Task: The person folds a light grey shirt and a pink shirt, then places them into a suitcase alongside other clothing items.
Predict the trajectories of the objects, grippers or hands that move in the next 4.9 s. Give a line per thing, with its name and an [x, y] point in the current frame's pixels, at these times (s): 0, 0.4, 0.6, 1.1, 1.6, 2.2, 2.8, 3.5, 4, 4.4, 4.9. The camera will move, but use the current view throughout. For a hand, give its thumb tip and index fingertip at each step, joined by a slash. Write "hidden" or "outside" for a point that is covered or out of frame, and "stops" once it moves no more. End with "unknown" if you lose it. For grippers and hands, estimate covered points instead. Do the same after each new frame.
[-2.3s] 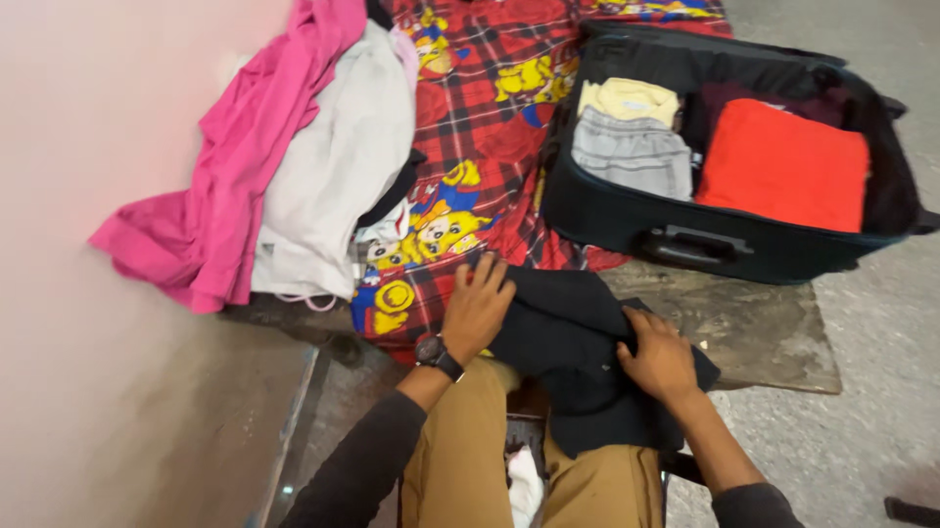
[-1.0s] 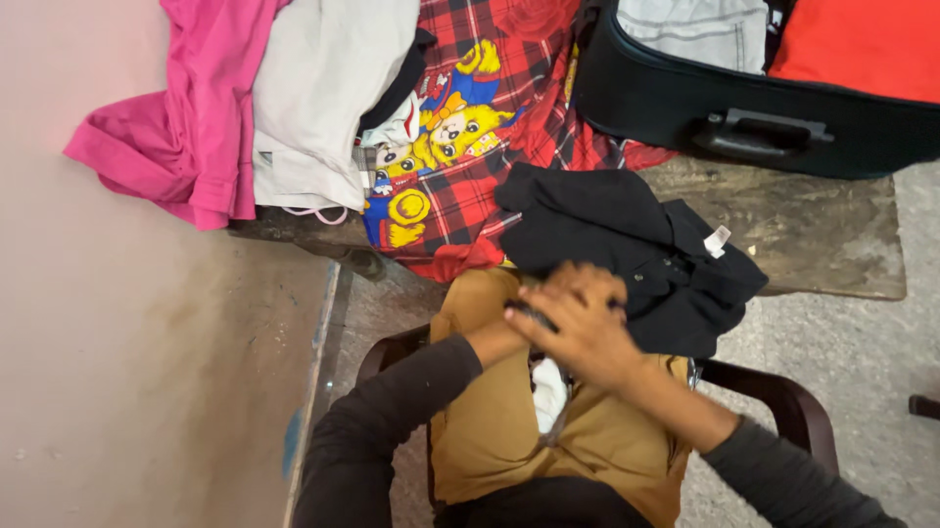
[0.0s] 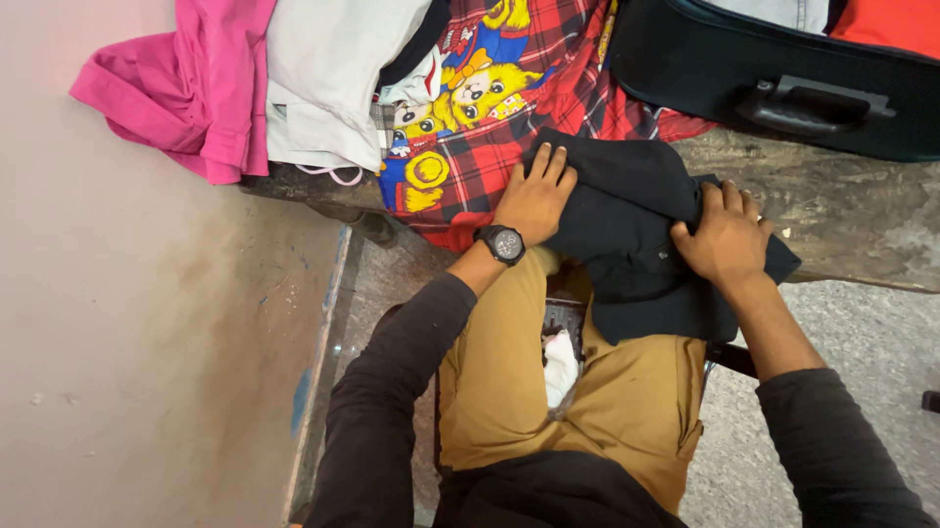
black polo shirt: [639, 239] [639, 239] [639, 239] [639, 239] [639, 239] [651, 246] [675, 269] [663, 198] [664, 219] [642, 215] [650, 217]
left hand: [554, 201]/[568, 169] [561, 197]/[569, 167] [561, 197]/[569, 167] [561, 197]/[568, 168] [561, 196]/[568, 168] [574, 210]/[580, 164] [647, 265]/[597, 267] [563, 157]/[544, 127] [596, 239]/[597, 216] [561, 162]/[536, 132] [575, 175]/[571, 149]
right hand: [678, 227]/[710, 184] [678, 227]/[710, 183] [679, 226]/[713, 182] [677, 227]/[710, 183] [677, 226]/[710, 184] [700, 210]/[728, 187] [715, 227]/[729, 187] [742, 173]/[778, 153] [729, 205]/[738, 189] [755, 176]/[787, 173] [703, 209]/[717, 209]

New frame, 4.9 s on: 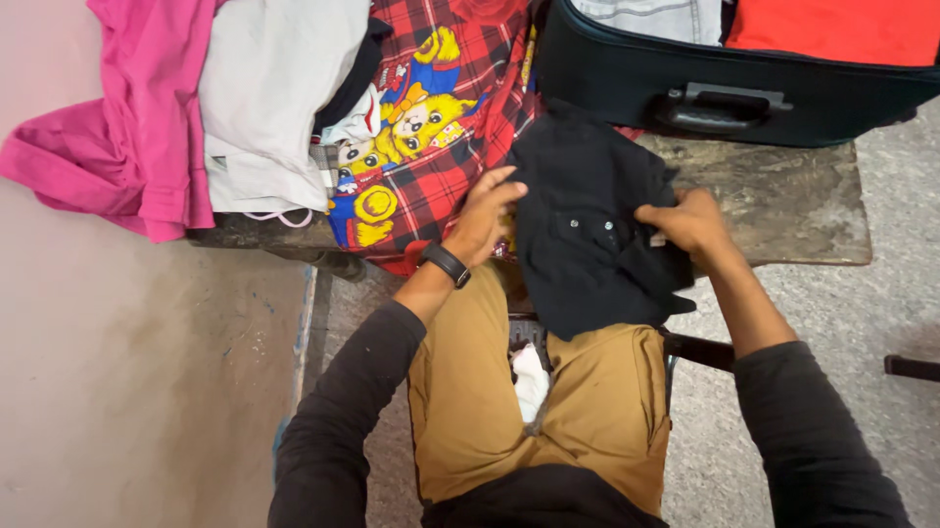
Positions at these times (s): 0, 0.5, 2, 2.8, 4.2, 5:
black polo shirt: [595, 227] [557, 239] [547, 217] [542, 215] [578, 235] [538, 224]
left hand: [518, 195]/[513, 170] [517, 214]/[537, 209] [411, 165]/[396, 157] [414, 162]/[402, 152] [465, 176]/[465, 178] [423, 159]/[392, 118]
right hand: [642, 214]/[657, 212] [541, 302]/[546, 280] [699, 174]/[688, 175] [697, 200]/[710, 173] [629, 330]/[608, 312] [607, 240]/[613, 222]

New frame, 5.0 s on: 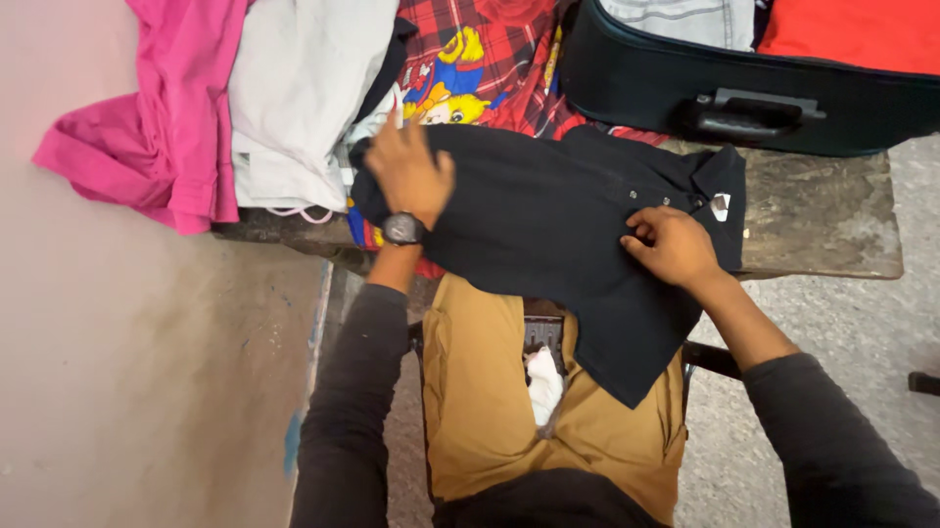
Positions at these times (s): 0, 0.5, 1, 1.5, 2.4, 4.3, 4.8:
black polo shirt: [558, 227] [563, 224] [557, 230] [571, 247] [576, 255] [602, 155] [570, 210]
left hand: [444, 161]/[415, 120] [496, 193]/[485, 175] [511, 191]/[501, 158] [535, 233]/[513, 238] [559, 231]/[547, 218] [563, 196]/[545, 212] [492, 265]/[471, 247]
right hand: [629, 245]/[635, 227] [627, 246]/[632, 221] [634, 234]/[627, 201] [615, 243]/[621, 196] [648, 227]/[674, 190] [548, 19]/outside [585, 238]/[592, 214]

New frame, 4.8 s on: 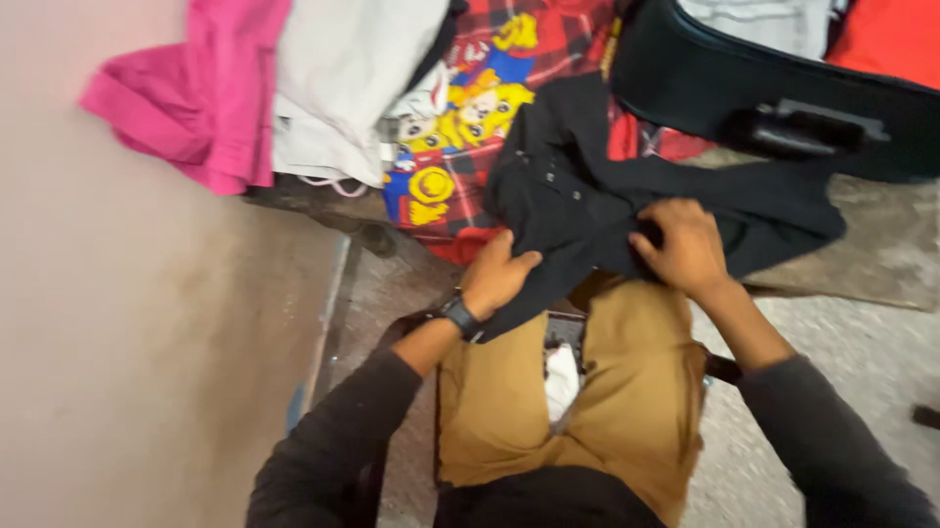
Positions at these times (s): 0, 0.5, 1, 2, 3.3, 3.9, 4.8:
black polo shirt: [624, 208] [639, 218] [659, 219] [695, 216] [712, 225] stops
left hand: [534, 254]/[513, 232] [528, 181]/[505, 151] [543, 176]/[516, 143] [565, 190]/[557, 161] [603, 227]/[592, 202] stops
right hand: [634, 239]/[646, 215] [783, 225]/[834, 208] [809, 227]/[834, 201] [637, 228]/[637, 204] [616, 217]/[611, 221] stops

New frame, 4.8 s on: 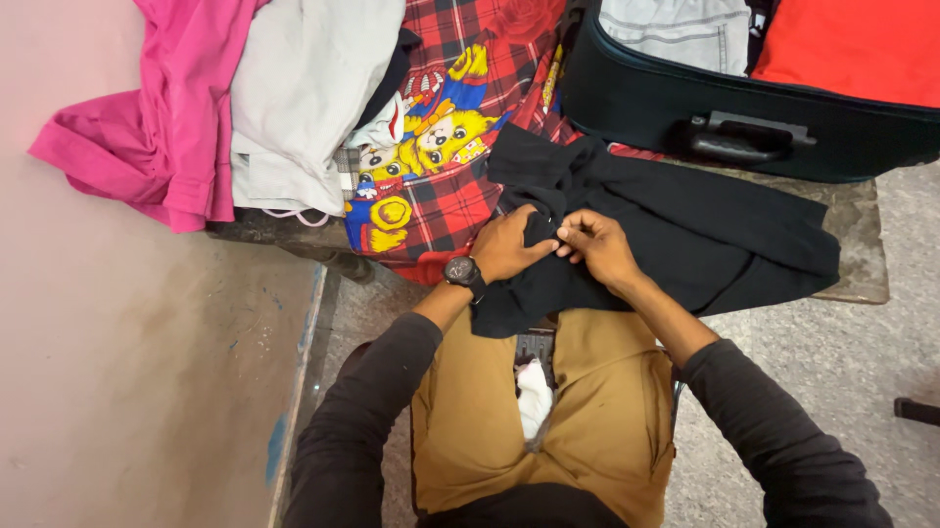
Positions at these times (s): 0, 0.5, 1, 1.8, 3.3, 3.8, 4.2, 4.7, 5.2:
left hand: [552, 243]/[537, 214] [555, 235]/[536, 212] [548, 228]/[537, 206] [505, 195]/[487, 173] [542, 239]/[539, 232] [545, 228]/[534, 229] [548, 242]/[544, 225] [554, 238]/[549, 225] [558, 236]/[547, 220]
right hand: [562, 229]/[562, 233] [567, 226]/[564, 233] [570, 230]/[566, 237] [593, 207]/[589, 211] [561, 237]/[559, 241] [561, 240]/[556, 234] [558, 244]/[559, 241] [564, 229]/[566, 229] [578, 226]/[582, 222]

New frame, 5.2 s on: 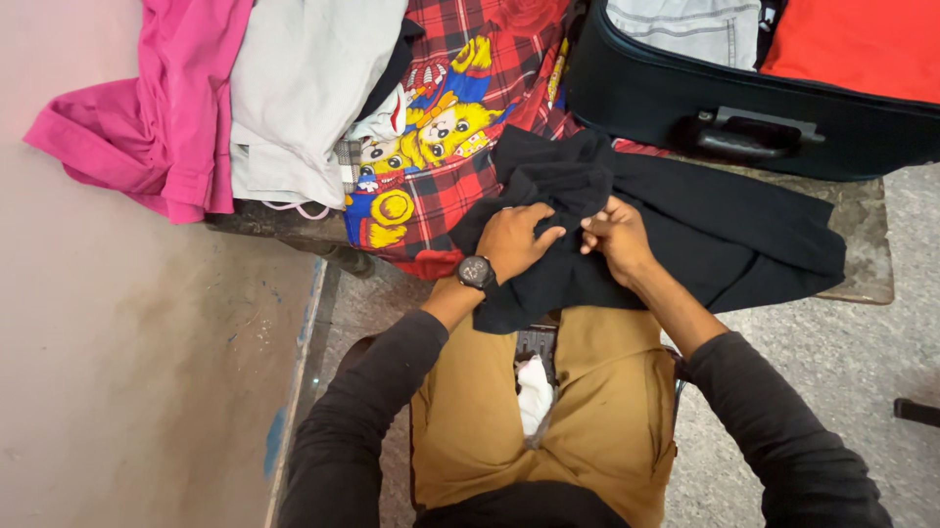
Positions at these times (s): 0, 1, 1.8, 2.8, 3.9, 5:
black polo shirt: [656, 223] [654, 226] [653, 223] [653, 224] [654, 225] [631, 233]
left hand: [561, 231]/[550, 215] [553, 223]/[549, 220] [555, 224]/[549, 221] [556, 225]/[549, 218] [550, 222]/[547, 218] [525, 204]/[510, 200]
right hand: [582, 221]/[586, 216] [573, 223]/[572, 224] [571, 233]/[570, 226] [566, 233]/[566, 223] [565, 234]/[567, 231] [639, 200]/[626, 188]

